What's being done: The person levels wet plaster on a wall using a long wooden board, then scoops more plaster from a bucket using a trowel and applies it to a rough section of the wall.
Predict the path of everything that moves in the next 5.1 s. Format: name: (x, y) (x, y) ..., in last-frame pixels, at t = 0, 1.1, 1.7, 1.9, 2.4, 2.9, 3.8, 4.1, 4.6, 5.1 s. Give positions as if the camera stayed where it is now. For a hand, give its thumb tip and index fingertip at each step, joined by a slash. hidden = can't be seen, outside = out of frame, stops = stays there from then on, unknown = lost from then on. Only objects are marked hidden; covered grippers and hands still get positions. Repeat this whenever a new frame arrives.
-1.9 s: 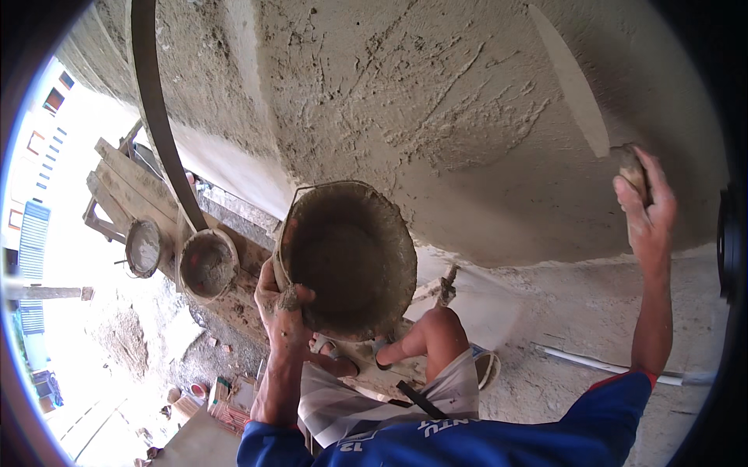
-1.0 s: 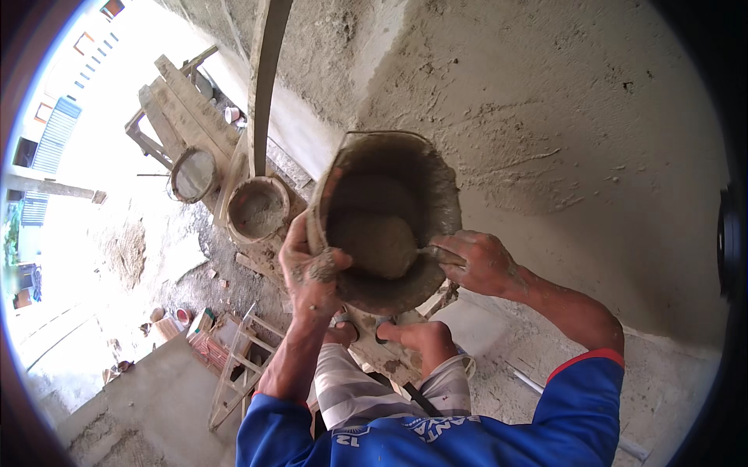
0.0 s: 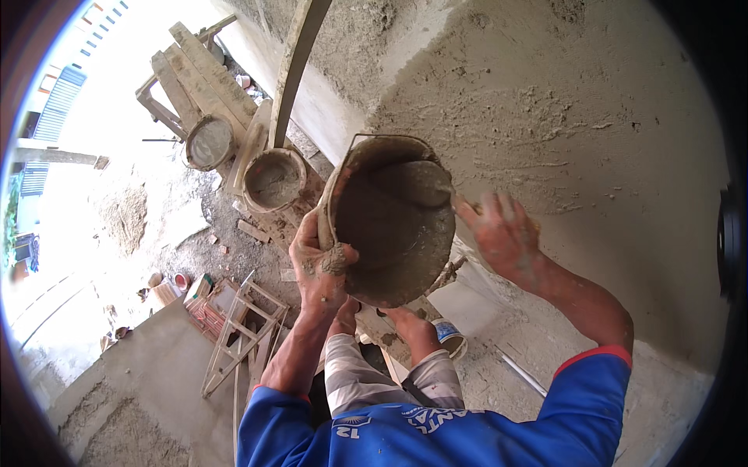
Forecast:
mortar-coated bucket with wire handle: (388, 222) (308, 203) (358, 182) (342, 172) (300, 181) (410, 178) (373, 145) (398, 176) (528, 200) (525, 213)
pointed trowel with wooden handle: (442, 193) (539, 57) (385, 209) (363, 203) (486, 44) (473, 141) (565, 84) hidden (503, 216) (581, 269)
left hand: (352, 253)/(340, 205) (277, 242)/(262, 207) (323, 218)/(309, 177) (306, 215)/(284, 167) (282, 219)/(262, 181) (362, 213)/(340, 157) (269, 235)/(246, 115) (323, 249)/(296, 117) (467, 264)/(449, 145) (450, 288)/(412, 141)
right hand: (480, 226)/(463, 202) (552, 106)/(555, 86) (421, 225)/(404, 202) (412, 225)/(400, 190) (567, 89)/(563, 70) (515, 187)/(494, 164) (646, 128)/(627, 94) unknown

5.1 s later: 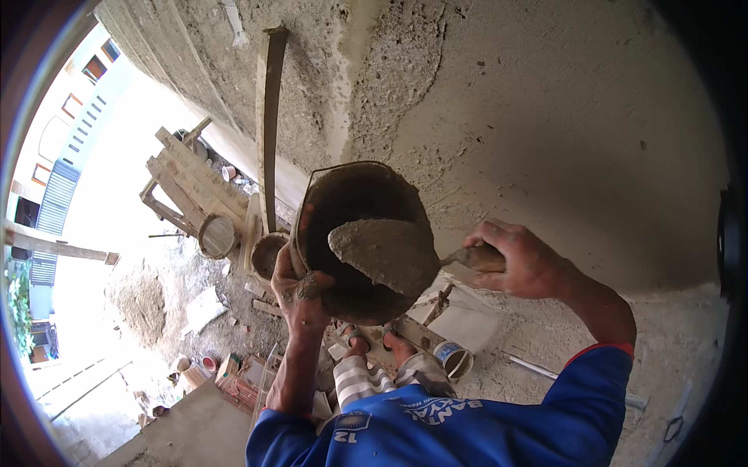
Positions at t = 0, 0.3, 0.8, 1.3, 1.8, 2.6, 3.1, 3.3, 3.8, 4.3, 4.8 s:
mortar-coated bucket with wire handle: (363, 242) (366, 257) (409, 260) (389, 249) (333, 246) (422, 239) (372, 245) (366, 250) (414, 256) (406, 226) (340, 208)
pointed trowel with wooden handle: (411, 257) (532, 143) (449, 221) (404, 253) (432, 15) (440, 233) (457, 231) (490, 127) (473, 183) (414, 227) outside
left hand: (329, 277)/(311, 229) (335, 286)/(318, 240) (369, 289)/(357, 235) (340, 285)/(321, 212) (286, 299)/(258, 232) (372, 279)/(351, 186) (316, 289)/(298, 220) (317, 292)/(299, 228) (351, 289)/(334, 207) (340, 267)/(316, 166) (256, 278)/(217, 165)
right hand: (476, 276)/(468, 243) (561, 193)/(565, 168) (483, 244)/(466, 225) (457, 270)/(444, 243) (521, 28)/(510, 14) (475, 246)/(458, 232) (557, 258)/(543, 209) (579, 145)/(567, 111) (517, 206)/(502, 185) (470, 244)/(455, 211) (612, 9)/outside

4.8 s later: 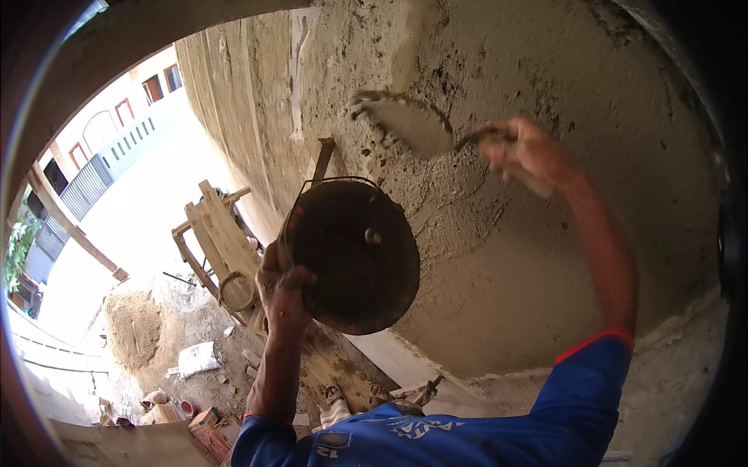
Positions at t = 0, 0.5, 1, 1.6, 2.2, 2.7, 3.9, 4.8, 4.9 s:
mortar-coated bucket with wire handle: (351, 257) (375, 266) (405, 255) (337, 226) (385, 228) (391, 224) (392, 240) (466, 278) (455, 278)
pointed trowel with wooden handle: (435, 133) (430, 239) (412, 275) (430, 89) (439, 216) (406, 253) (471, 202) (489, 268) (511, 260)
left hand: (306, 279)/(297, 225) (338, 275)/(333, 229) (370, 262)/(366, 220) (296, 241)/(298, 199) (344, 230)/(352, 191) (351, 218)/(363, 180) (351, 231)/(361, 198) (419, 284)/(416, 229) (408, 285)/(405, 232)
right hand: (489, 148)/(483, 131) (480, 237)/(469, 218) (442, 280)/(431, 265) (488, 75)/(486, 65) (468, 227)/(458, 209) (430, 265)/(423, 250) (525, 221)/(522, 198) (535, 281)/(534, 252) (565, 271)/(564, 239)

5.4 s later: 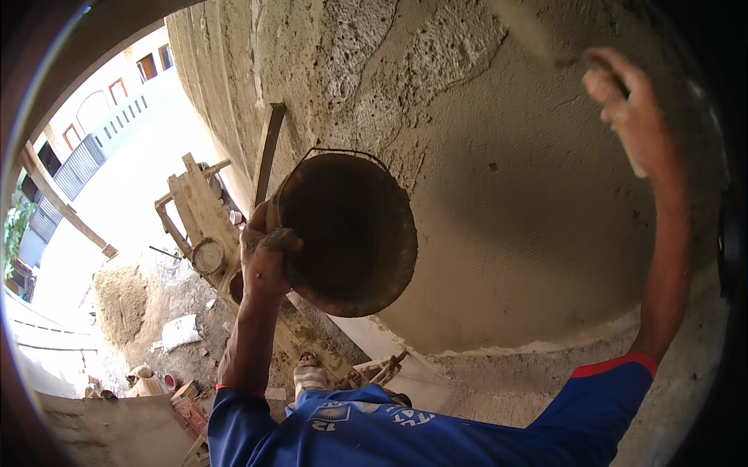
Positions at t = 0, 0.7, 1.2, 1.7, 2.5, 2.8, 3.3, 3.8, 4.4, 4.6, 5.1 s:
mortar-coated bucket with wire handle: (344, 233) (360, 236) (292, 202) (291, 231) (372, 251) (368, 252) (360, 270) (355, 300) (348, 287) (331, 286) (311, 306)
pointed trowel with wooden handle: (549, 53) (393, 259) (322, 162) (533, 28) (401, 286) (385, 265) (578, 174) (398, 304) (360, 319) (352, 298) (497, 231)
left hand: (298, 243)/(298, 190) (326, 237)/(333, 202) (240, 222)/(246, 169) (247, 246)/(252, 195) (346, 255)/(351, 215) (325, 264)/(329, 211) (320, 274)/(325, 228) (324, 310)/(325, 276) (327, 306)/(319, 272) (300, 305)/(294, 272) (288, 319)/(281, 294)
right hand: (583, 85)/(586, 63) (403, 275)/(398, 262) (404, 173)/(412, 139) (555, 50)/(564, 38) (409, 296)/(407, 282) (425, 293)/(429, 269) (595, 220)/(600, 198) (423, 321)/(417, 307) (367, 326)/(364, 310) (388, 324)/(388, 304) (506, 271)/(517, 253)

